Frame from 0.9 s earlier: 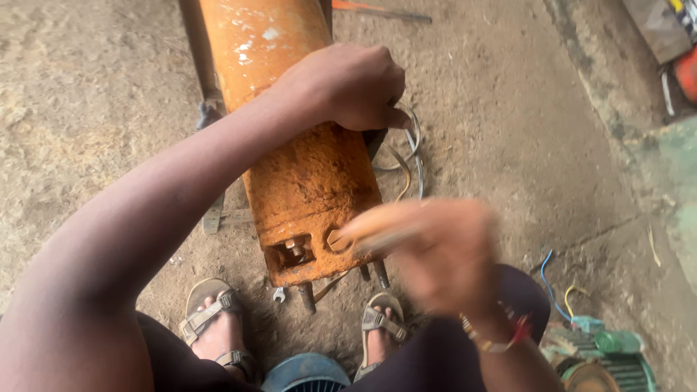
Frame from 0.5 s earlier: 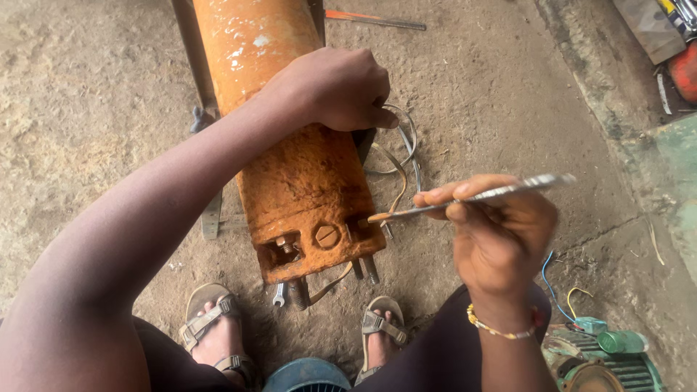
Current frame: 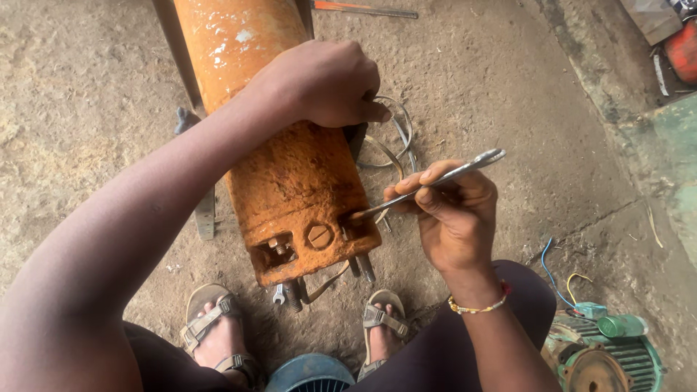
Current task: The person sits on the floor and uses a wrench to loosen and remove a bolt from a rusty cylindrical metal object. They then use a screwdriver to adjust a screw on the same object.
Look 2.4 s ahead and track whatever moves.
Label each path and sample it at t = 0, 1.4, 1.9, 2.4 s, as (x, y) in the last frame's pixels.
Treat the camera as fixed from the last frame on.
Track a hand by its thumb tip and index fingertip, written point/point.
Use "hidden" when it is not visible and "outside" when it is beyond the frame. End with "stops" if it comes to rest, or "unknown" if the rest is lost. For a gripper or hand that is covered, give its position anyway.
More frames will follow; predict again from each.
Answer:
long steel wrench: (429, 186) (429, 186) (436, 222) (443, 185)
right hand: (426, 191)/(430, 178) (416, 193)/(419, 179) (408, 214)/(394, 211) (441, 190)/(443, 174)

